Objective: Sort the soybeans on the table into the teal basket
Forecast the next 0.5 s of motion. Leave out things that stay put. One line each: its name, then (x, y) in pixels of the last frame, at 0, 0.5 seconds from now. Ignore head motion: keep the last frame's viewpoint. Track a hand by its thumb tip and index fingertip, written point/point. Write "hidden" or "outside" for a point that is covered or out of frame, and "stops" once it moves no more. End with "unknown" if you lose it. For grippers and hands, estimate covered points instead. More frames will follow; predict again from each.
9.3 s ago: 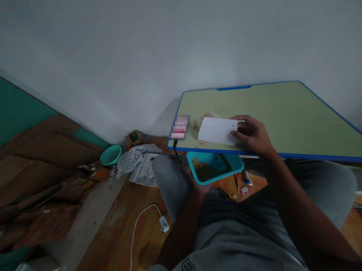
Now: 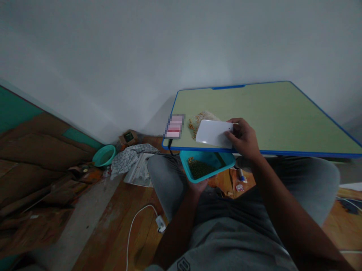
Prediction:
white plastic scraper card: (215, 133) (221, 127)
right hand: (224, 134)/(226, 126) (231, 130)/(236, 122)

